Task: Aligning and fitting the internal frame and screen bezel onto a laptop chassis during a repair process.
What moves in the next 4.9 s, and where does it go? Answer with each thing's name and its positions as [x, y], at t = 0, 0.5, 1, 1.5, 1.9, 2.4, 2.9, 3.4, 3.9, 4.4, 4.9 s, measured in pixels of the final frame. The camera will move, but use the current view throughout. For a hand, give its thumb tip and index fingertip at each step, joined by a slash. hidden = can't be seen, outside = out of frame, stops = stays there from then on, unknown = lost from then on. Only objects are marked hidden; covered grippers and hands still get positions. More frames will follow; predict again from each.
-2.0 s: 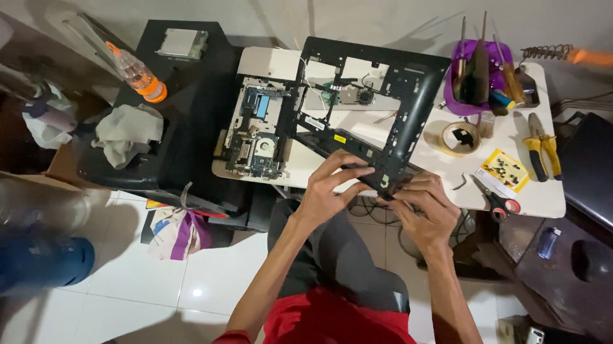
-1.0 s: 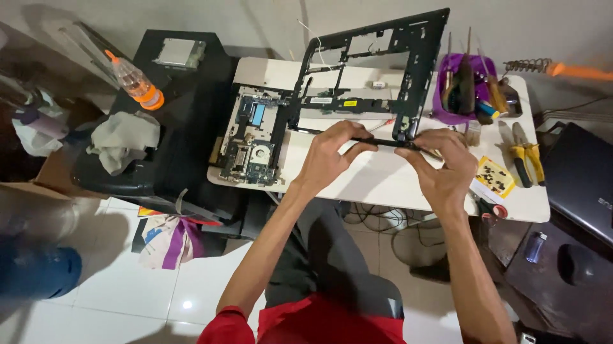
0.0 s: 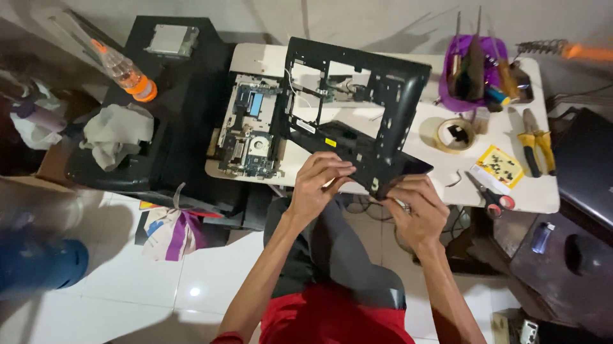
black laptop chassis frame with hinged screen: [354, 119] [359, 111] [382, 109] [406, 107] [406, 101] [406, 101] [406, 97] [410, 97] [412, 96] [413, 100] [413, 102]
left hand: [356, 171]/[354, 169] [361, 165]/[359, 165] [374, 165]/[376, 162] [400, 164]/[399, 165] [403, 163]/[401, 164] [405, 164]/[403, 164] [398, 156]/[395, 158] [388, 149]/[390, 151] [379, 152]/[384, 145] [378, 148]/[383, 149] [366, 145]/[370, 147]
right hand: [381, 191]/[386, 192] [385, 184]/[397, 179] [401, 186]/[410, 183] [426, 183]/[446, 181] [422, 170]/[419, 167] [422, 170]/[424, 171] [411, 165]/[412, 162] [412, 158]/[409, 158] [404, 153]/[399, 146] [392, 153]/[390, 149] [392, 155]/[390, 152]

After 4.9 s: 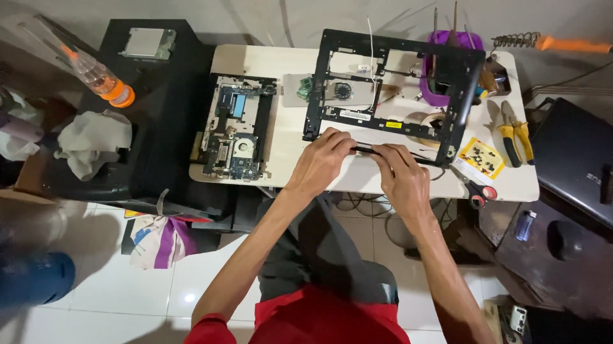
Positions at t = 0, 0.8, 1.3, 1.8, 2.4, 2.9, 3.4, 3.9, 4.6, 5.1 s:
black laptop chassis frame with hinged screen: [393, 99] [390, 104] [391, 106] [387, 98] [390, 102] [387, 102] [386, 104] [386, 115] [377, 102] [365, 119]
left hand: [349, 144]/[354, 145] [323, 153]/[317, 144] [320, 151]/[318, 152] [313, 152]/[313, 146] [312, 157]/[309, 150] [308, 156]/[308, 153] [308, 157]/[309, 155] [308, 170]/[306, 168] [297, 151]/[296, 149] [281, 152]/[279, 142]
right hand: [375, 152]/[373, 149] [371, 158]/[365, 156] [333, 156]/[326, 151] [335, 152]/[329, 149] [324, 153]/[321, 151] [322, 154]/[321, 153] [323, 159]/[323, 155] [442, 184]/[466, 174] [433, 163]/[436, 157] [405, 184]/[410, 181]

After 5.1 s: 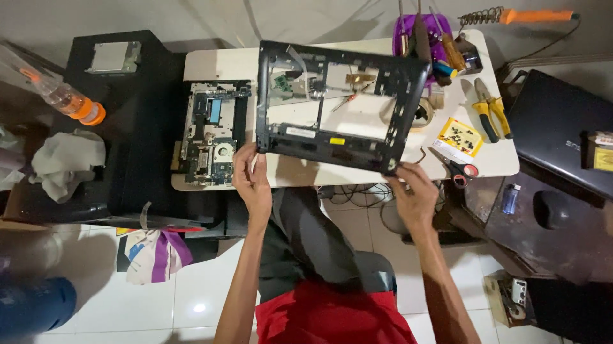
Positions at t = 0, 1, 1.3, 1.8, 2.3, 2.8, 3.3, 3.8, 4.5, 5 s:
black laptop chassis frame with hinged screen: [339, 113] [310, 164] [309, 164] [317, 174] [323, 170] [325, 160] [318, 146] [318, 148] [320, 140] [320, 137]
left hand: [259, 154]/[256, 144] [282, 182]/[281, 161] [282, 179]/[286, 151] [292, 168]/[300, 148] [302, 153]/[306, 146] [245, 170]/[253, 158] [301, 201]/[270, 181] [321, 218]/[283, 191] [317, 207]/[281, 183] [312, 203]/[280, 179]
right hand: [387, 173]/[391, 169] [313, 230]/[316, 228] [357, 207]/[362, 201] [356, 204]/[356, 205] [351, 212]/[346, 203] [338, 217]/[336, 202] [319, 210]/[326, 226] [371, 109]/[364, 102] [371, 106]/[376, 104] [385, 104]/[388, 98]

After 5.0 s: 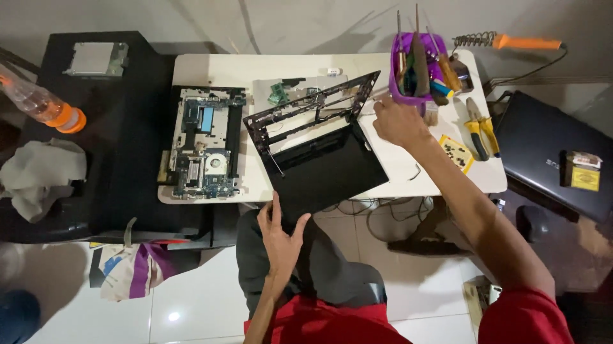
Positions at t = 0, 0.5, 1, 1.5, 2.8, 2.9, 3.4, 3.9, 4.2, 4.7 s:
small screwdriver with red collar: hidden hidden hidden hidden [395, 220] [398, 223] [391, 233] [373, 228] [402, 209] [477, 175]
left hand: [306, 216]/[273, 192] [306, 213]/[275, 191] [306, 214]/[276, 191] [304, 228]/[294, 211] [369, 232]/[367, 225] [373, 235]/[371, 226] [371, 236]/[367, 217] [367, 234]/[363, 218] [335, 214]/[336, 212] [269, 172]/[263, 161]
right hand: [377, 117]/[380, 111] [382, 100]/[373, 93] [373, 100]/[373, 99] [383, 153]/[390, 151] [410, 217]/[404, 217] [409, 218]/[404, 217] [384, 229]/[383, 230] [377, 226]/[368, 226] [412, 205]/[398, 204] [457, 177]/[463, 193]

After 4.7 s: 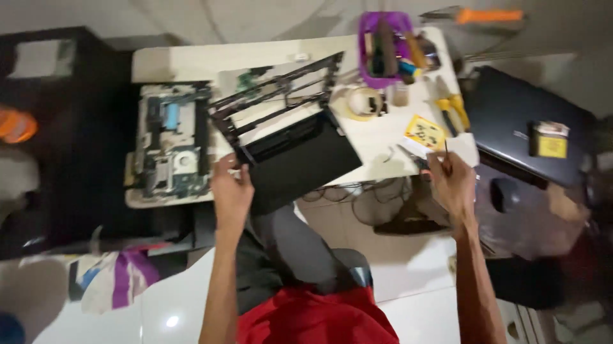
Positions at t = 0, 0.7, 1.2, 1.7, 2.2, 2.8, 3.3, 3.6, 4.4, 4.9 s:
black laptop chassis frame with hinged screen: [285, 134] [290, 132] [293, 132] [300, 128] stops
small screwdriver with red collar: [446, 155] [439, 125] [433, 123] [427, 120] [408, 145] [317, 234] [304, 220] [304, 215] [293, 202] [289, 181]
left hand: [241, 167]/[233, 156] [252, 181]/[242, 171] [261, 185]/[247, 171] [277, 188]/[264, 173] [284, 197]/[284, 189] [307, 235]/[310, 236] [285, 213]/[289, 216] [286, 209]/[290, 210] [269, 199]/[273, 197] [262, 181]/[265, 179]
right hand: [428, 158]/[435, 173] [430, 133]/[431, 126] [424, 132]/[428, 125] [422, 127]/[425, 120] [402, 149]/[400, 142] [311, 237]/[310, 231] [304, 227]/[300, 217] [309, 228]/[297, 210] [297, 213]/[285, 203] [285, 184]/[284, 178]

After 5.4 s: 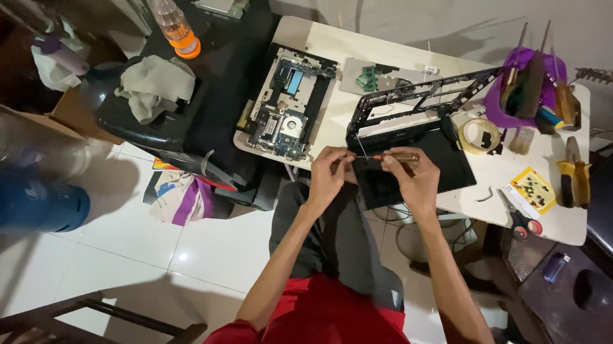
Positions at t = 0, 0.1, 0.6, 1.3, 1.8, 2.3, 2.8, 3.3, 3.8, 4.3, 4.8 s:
small screwdriver with red collar: [381, 157] [380, 155] [379, 147] [373, 136] [367, 133] [350, 134] hidden hidden hidden hidden hidden
left hand: [345, 156]/[348, 151] [347, 153]/[351, 152] [347, 154]/[345, 144] [347, 157]/[342, 152] [348, 153]/[342, 148] [341, 145]/[345, 141] [354, 145]/[352, 141] stops
right hand: [385, 160]/[390, 151] [385, 156]/[389, 148] [379, 148]/[387, 140] [367, 140]/[371, 132] [360, 141]/[361, 127] [356, 138]/[351, 121] [350, 139]/[367, 129] [351, 133]/[368, 130] [353, 136]/[366, 126] [350, 136]/[368, 131] [354, 135]/[367, 131]

